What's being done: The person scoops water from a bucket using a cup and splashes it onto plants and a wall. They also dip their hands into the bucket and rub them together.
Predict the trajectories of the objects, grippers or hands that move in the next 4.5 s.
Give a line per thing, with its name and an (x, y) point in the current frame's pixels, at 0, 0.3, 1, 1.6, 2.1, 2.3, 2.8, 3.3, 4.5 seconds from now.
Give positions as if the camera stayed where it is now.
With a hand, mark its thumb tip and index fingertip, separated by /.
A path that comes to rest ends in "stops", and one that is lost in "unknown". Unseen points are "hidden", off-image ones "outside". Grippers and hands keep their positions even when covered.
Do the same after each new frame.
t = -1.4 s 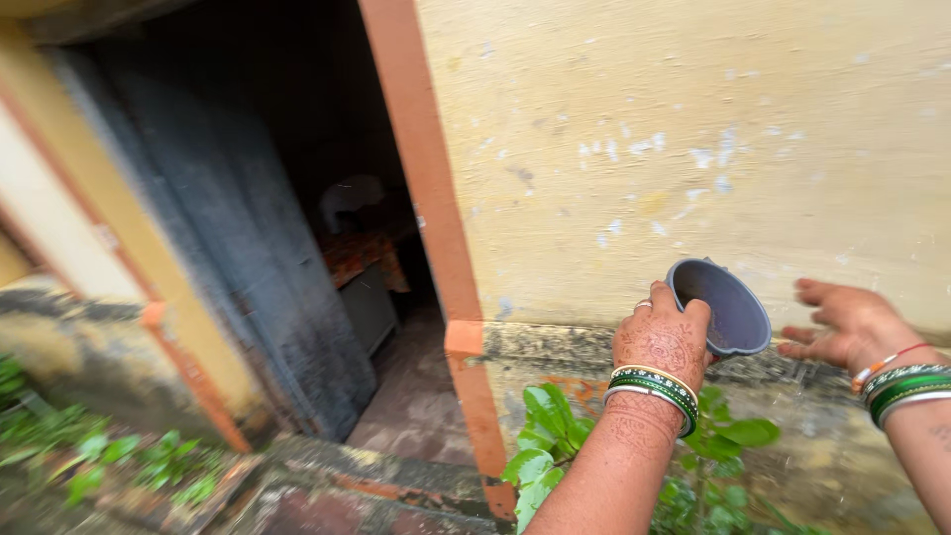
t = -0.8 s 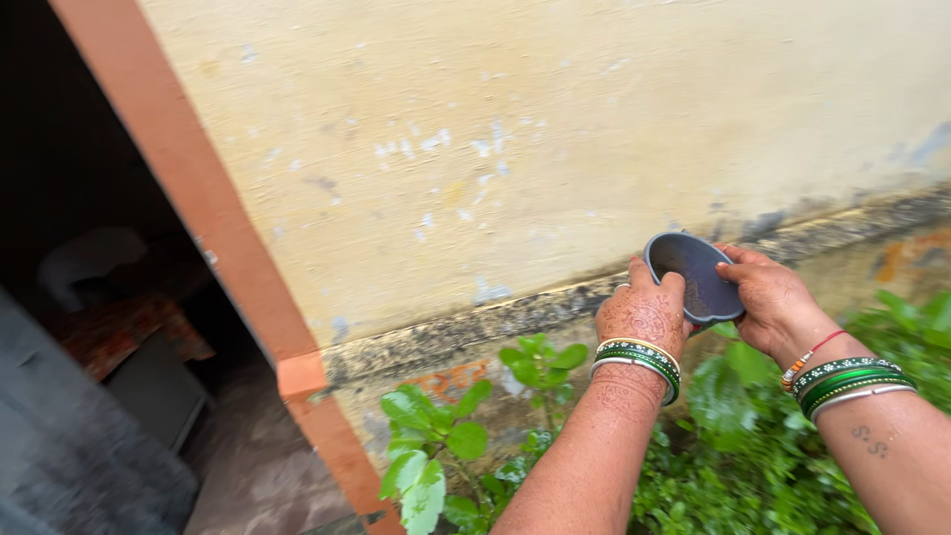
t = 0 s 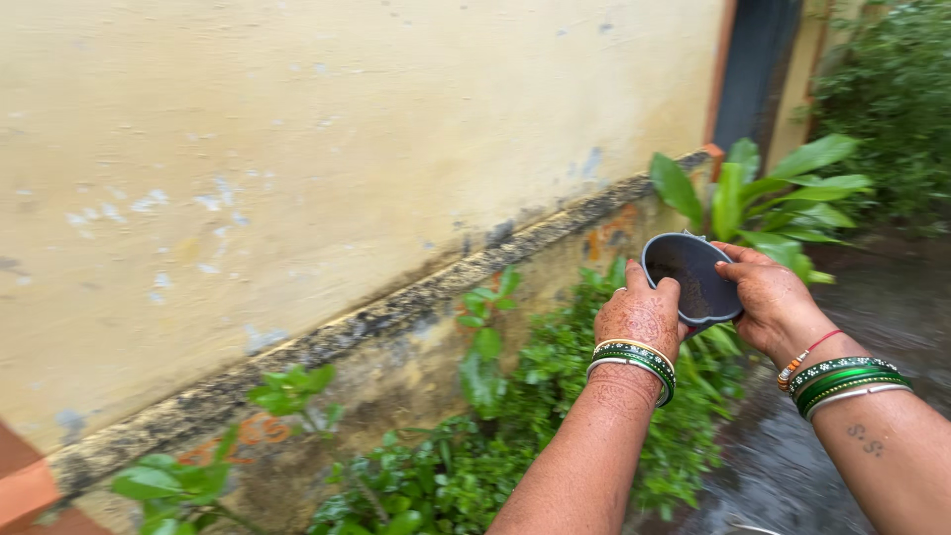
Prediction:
grey plastic cup: (692, 279) (796, 311) (883, 441) outside (879, 496) (867, 488) (875, 433) (853, 393) (714, 324)
left hand: (689, 330)/(663, 293) (805, 375)/(773, 320) (891, 511)/(857, 465) outside (851, 518)/(838, 476) (835, 508)/(825, 463) (863, 466)/(846, 432) (862, 425)/(841, 393) (700, 370)/(686, 322)
right hand: (721, 261)/(708, 247) (828, 292)/(812, 274) (907, 451)/(897, 423) outside outside/(911, 533) (872, 526)/(900, 514) (880, 487)/(870, 447) (876, 446)/(861, 416) (722, 360)/(734, 345)

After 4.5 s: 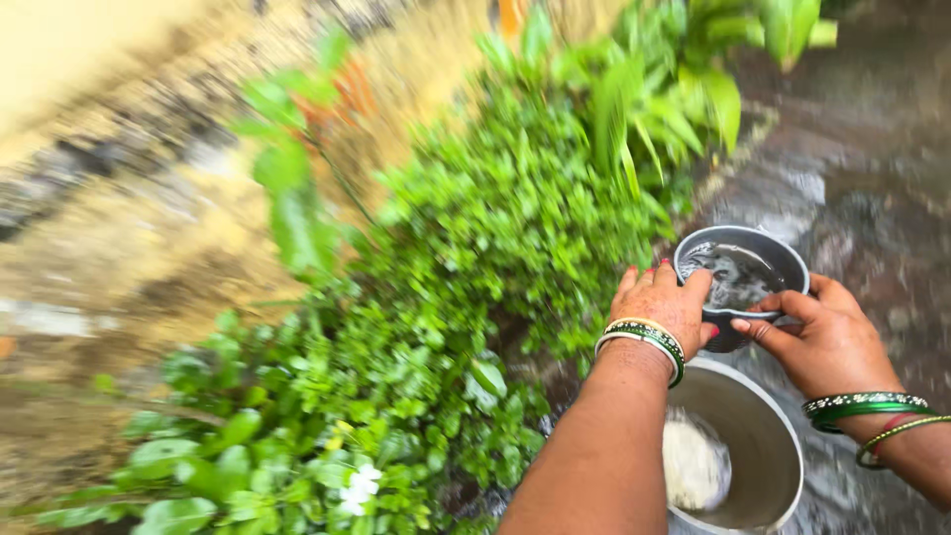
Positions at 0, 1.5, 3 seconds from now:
grey plastic cup: (739, 282) (350, 262) outside
left hand: (712, 335)/(704, 277) (340, 290)/(330, 272) outside
right hand: (742, 327)/(761, 310) (360, 271)/(381, 250) outside

